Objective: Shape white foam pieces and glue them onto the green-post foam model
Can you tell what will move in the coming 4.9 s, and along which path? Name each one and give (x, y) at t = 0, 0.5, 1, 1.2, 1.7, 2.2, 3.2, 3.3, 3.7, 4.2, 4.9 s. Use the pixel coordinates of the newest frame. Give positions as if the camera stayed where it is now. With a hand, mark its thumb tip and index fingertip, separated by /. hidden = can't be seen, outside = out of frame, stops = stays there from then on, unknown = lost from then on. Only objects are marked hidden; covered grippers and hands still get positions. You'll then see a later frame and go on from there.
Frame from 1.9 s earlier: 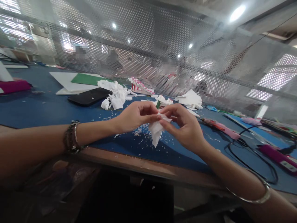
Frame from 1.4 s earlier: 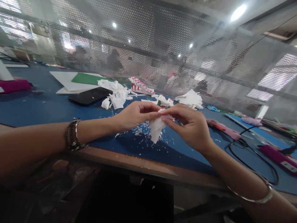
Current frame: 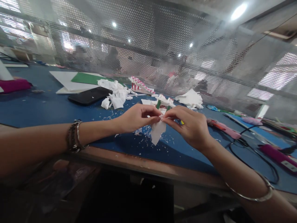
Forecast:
white foam piece: (158, 130) (159, 128) (160, 125) (159, 123) (162, 115) (160, 118) (160, 118) (158, 127) (158, 127) (161, 127) (160, 120)
left hand: (161, 119)/(163, 121) (162, 118)/(165, 118) (166, 117)/(163, 116) (163, 117)/(161, 116) (162, 122)/(167, 117) (162, 120)/(163, 121) (161, 122)/(166, 122) (161, 124)/(170, 118) (162, 120)/(166, 111) (161, 117)/(166, 114) (163, 116)/(159, 113)
right hand: (164, 120)/(164, 122) (165, 117)/(169, 120) (167, 117)/(169, 119) (165, 121)/(168, 122) (166, 119)/(169, 121) (164, 122)/(167, 121) (163, 122)/(169, 118) (164, 120)/(170, 115) (164, 123)/(165, 115) (163, 118)/(168, 111) (165, 118)/(164, 122)

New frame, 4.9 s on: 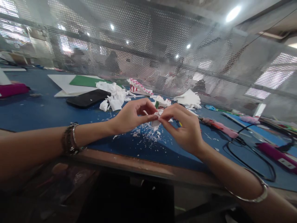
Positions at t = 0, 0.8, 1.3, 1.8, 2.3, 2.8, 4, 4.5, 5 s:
white foam piece: (156, 121) (159, 119) (157, 115) (156, 113) (157, 112) (156, 112) (157, 116) (159, 120) (161, 125)
pink hot glue gun: (222, 128) (222, 128) (219, 115) (191, 97) (186, 99) (185, 98) (200, 103) (204, 110) (212, 124)
left hand: (159, 117)/(156, 114) (155, 120)/(158, 121) (153, 118)/(155, 117) (152, 118)/(152, 119) (152, 119)/(153, 119) (152, 118)/(152, 119) (153, 116)/(151, 115) (155, 116)/(151, 114) (159, 125)/(156, 122)
right hand: (161, 119)/(160, 123) (216, 115)/(230, 120) (212, 115)/(216, 121) (193, 110)/(193, 99) (188, 113)/(189, 99) (190, 111)/(187, 100) (199, 107)/(203, 113) (189, 107)/(192, 111) (163, 126)/(166, 126)

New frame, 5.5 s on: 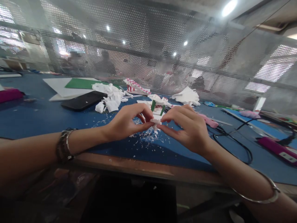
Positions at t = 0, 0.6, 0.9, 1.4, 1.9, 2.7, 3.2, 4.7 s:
white foam piece: (155, 124) (156, 125) (156, 125) (156, 125) (157, 124) (157, 118) (157, 122) (154, 131)
left hand: (154, 124)/(152, 122) (154, 124)/(151, 122) (155, 125)/(152, 122) (154, 127)/(151, 127) (155, 122)/(152, 120) (153, 122)/(152, 116) (151, 125)/(152, 119) (155, 134)/(144, 134)
right hand: (159, 125)/(163, 124) (159, 126)/(161, 125) (160, 123)/(162, 125) (160, 122)/(164, 125) (160, 122)/(160, 122) (164, 117)/(160, 116) (168, 112)/(171, 120) (154, 134)/(161, 137)

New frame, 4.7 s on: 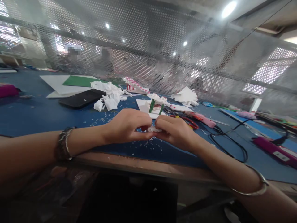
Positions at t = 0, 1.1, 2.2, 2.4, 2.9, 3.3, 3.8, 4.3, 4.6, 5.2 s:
white foam piece: (153, 129) (152, 130) (154, 126) (152, 126) (150, 132) (150, 128) (148, 126) (147, 124) (144, 129) (154, 124)
left hand: (154, 132)/(143, 132) (155, 132)/(140, 132) (155, 132)/(151, 123) (156, 126)/(144, 126) (154, 129)/(148, 131) (154, 128)/(156, 129) (158, 120)/(155, 129) (157, 115)/(150, 130) (160, 119)/(149, 132) (158, 120)/(146, 131)
right hand: (153, 132)/(160, 135) (152, 134)/(155, 136) (152, 131)/(158, 134) (149, 134)/(158, 132) (153, 129)/(156, 128) (154, 128)/(155, 126) (157, 124)/(157, 127) (154, 126)/(157, 126) (155, 128)/(153, 124) (157, 127)/(154, 123)

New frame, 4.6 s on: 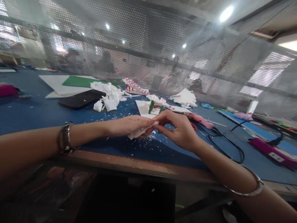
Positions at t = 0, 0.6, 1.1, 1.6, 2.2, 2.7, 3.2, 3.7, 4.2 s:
white foam piece: (143, 130) (153, 125) (153, 129) (150, 133) (150, 122) (144, 119) (144, 112) (144, 110) (145, 109)
yellow and red handled scissors: (184, 122) (184, 122) (184, 122) (184, 122) (184, 122) (181, 122) (194, 104) (169, 126) (168, 129)
left hand: (159, 120)/(148, 133) (158, 121)/(145, 132) (159, 130)/(145, 138) (158, 130)/(139, 138) (150, 124)/(143, 132) (150, 120)/(146, 128) (146, 118)/(139, 121) (146, 112)/(137, 119) (150, 110)/(142, 120)
right hand: (154, 128)/(153, 124) (156, 127)/(153, 124) (153, 131)/(156, 136) (150, 137)/(155, 137) (180, 115)/(186, 120) (186, 125)/(187, 126) (180, 106)/(182, 109) (156, 137)/(164, 125) (153, 145)/(161, 128)

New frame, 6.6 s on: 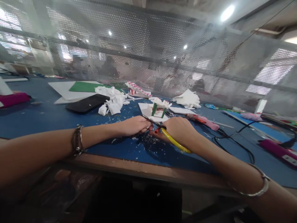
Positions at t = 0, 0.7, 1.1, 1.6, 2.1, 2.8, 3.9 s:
white foam piece: (149, 126) (167, 131) (167, 129) (167, 127) (166, 122) (164, 119) (167, 120)
yellow and red handled scissors: (167, 133) (186, 112) (185, 127) (185, 133) stops
left hand: (151, 124)/(143, 131) (142, 118)/(141, 115) (167, 139)/(169, 131) (168, 130)/(167, 134) (166, 123)/(165, 130) (167, 124)/(164, 127) (167, 121)/(165, 129)
right hand: (160, 129)/(166, 133) (176, 113)/(189, 121) (177, 125)/(186, 130) (171, 125)/(168, 115) (166, 123)/(163, 123) (166, 120)/(159, 119) (165, 123)/(163, 121)

